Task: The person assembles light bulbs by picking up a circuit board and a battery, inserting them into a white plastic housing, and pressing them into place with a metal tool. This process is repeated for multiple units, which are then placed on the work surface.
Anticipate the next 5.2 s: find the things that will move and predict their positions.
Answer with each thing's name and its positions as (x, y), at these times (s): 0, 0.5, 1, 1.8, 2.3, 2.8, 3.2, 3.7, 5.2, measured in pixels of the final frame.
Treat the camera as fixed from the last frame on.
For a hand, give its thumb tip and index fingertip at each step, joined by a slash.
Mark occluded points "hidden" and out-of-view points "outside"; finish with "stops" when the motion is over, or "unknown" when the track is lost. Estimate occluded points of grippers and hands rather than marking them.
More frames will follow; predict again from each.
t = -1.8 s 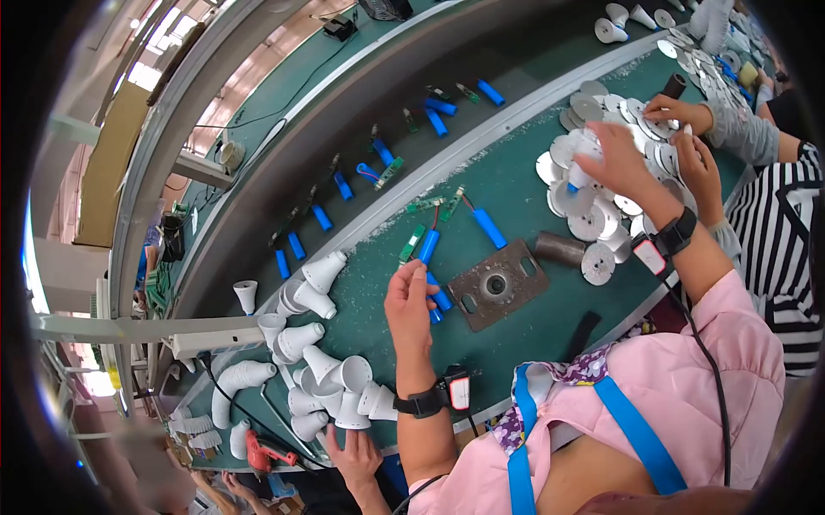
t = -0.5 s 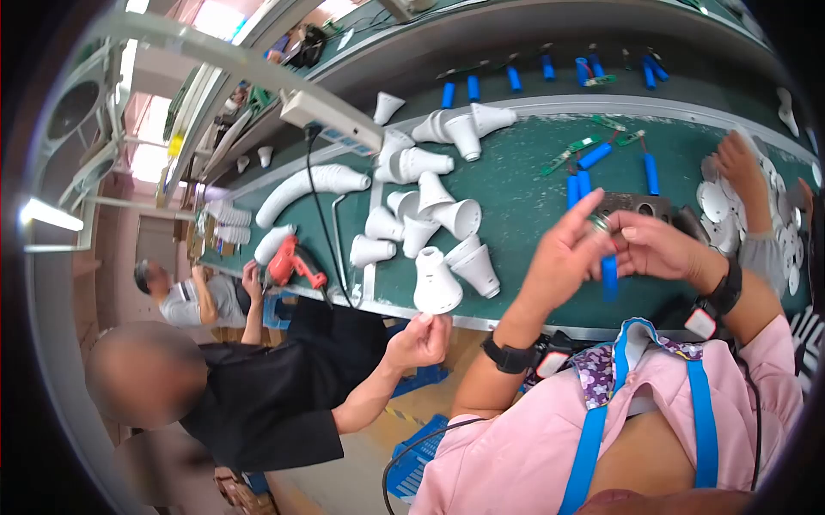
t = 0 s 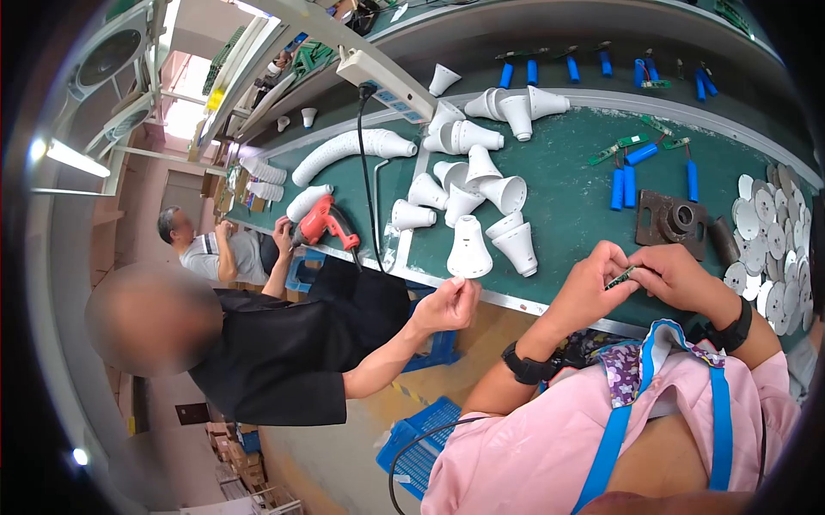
blue battery with circuit board: (621, 277) (637, 276) (627, 288) (777, 294) (703, 337) (700, 326) (692, 319) (701, 319) (720, 330)
left hand: (632, 282)/(622, 264) (421, 267)/(395, 256) (528, 274)/(483, 262) (505, 243)/(473, 233) (499, 325)/(487, 320) (479, 305)/(473, 297) (287, 260)/(285, 261) (292, 227)/(289, 221) (659, 59)/(644, 56)
right hand: (635, 272)/(634, 271) (652, 271)/(649, 279) (640, 287)/(641, 290) (801, 252)/(791, 250) (693, 281)/(687, 296) (697, 274)/(692, 292) (700, 273)/(696, 292) (702, 282)/(695, 295) (708, 284)/(700, 294)

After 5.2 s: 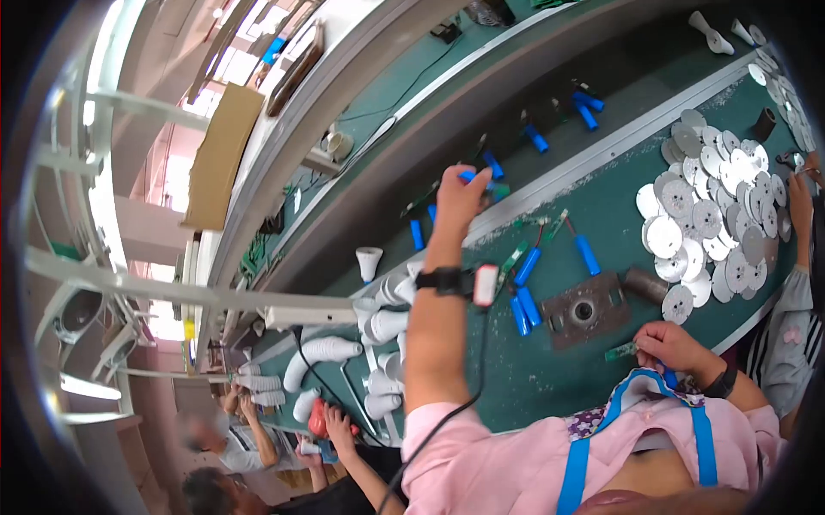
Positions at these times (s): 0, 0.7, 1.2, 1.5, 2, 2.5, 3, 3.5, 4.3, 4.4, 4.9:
blue battery with circuit board: (668, 376) (674, 293) (649, 151) (646, 144) (640, 134) (635, 126) hidden hidden hidden hidden hidden
blue battery with circuit board: (474, 180) (472, 329) (475, 320) stops
blue battery with circuit board: (416, 234) (416, 234) (416, 234) (425, 232) (439, 227) (457, 309) hidden hidden hidden hidden hidden
blue battery with circuit board: (433, 215) (433, 215) (433, 215) (441, 217) (435, 208) (470, 324) (465, 315) (459, 315) hidden hidden hidden
blue battery with circuit board: (586, 116) (586, 116) (586, 116) (586, 116) (587, 99) (600, 119) (483, 243) (479, 269) stops
blue battery with circuit board: (589, 100) (589, 100) (589, 100) (587, 97) (592, 92) (596, 93) (490, 240) (488, 260) stops
blue battery with circuit board: (470, 190) (470, 190) (470, 190) (470, 190) (470, 190) (470, 190) (470, 190) (470, 190) (501, 157) (502, 155) (497, 250)
blue battery with circuit board: (492, 165) (492, 165) (492, 165) (492, 165) (492, 165) (492, 165) (492, 165) (492, 165) (518, 145) (515, 142) (465, 186)
blue battery with circuit board: (536, 138) (536, 138) (536, 138) (536, 138) (536, 138) (536, 138) (536, 138) (536, 138) (555, 116) (560, 115) (545, 198)
left hand: (488, 169)/(476, 173) (478, 303)/(458, 293) (431, 227)/(414, 220) (449, 215)/(427, 220) (435, 198)/(428, 206) (464, 308)/(450, 317) (467, 320)/(457, 327) (466, 306)/(444, 298) (528, 145)/(497, 150) (525, 150)/(501, 149) (468, 196)/(455, 191)
right hand: (639, 341)/(637, 353) (657, 229)/(652, 245) (620, 100)/(614, 94) (587, 86)/(598, 65) (591, 99)/(587, 81) (592, 97)/(598, 90) (485, 256)/(482, 239) (496, 284)/(485, 248) (554, 124)/(558, 108) (558, 121)/(562, 108) (541, 208)/(548, 193)

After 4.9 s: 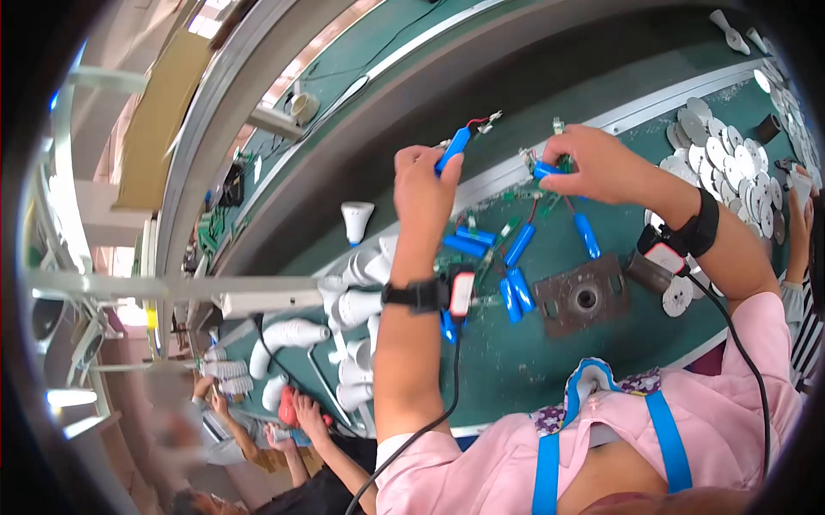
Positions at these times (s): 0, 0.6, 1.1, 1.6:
blue battery with circuit board: (484, 229) (463, 386) (462, 415) (462, 415)
blue battery with circuit board: (452, 151) (487, 369) (480, 382) (480, 382)
blue battery with circuit board: (549, 170) (518, 362) (517, 392) (503, 391)
left hand: (458, 161)/(442, 155) (492, 376)/(476, 372) (513, 393)/(512, 376) (430, 387)/(423, 372)
right hand: (550, 181)/(558, 164) (522, 372)/(519, 350) (524, 395)/(505, 371) (524, 399)/(520, 391)

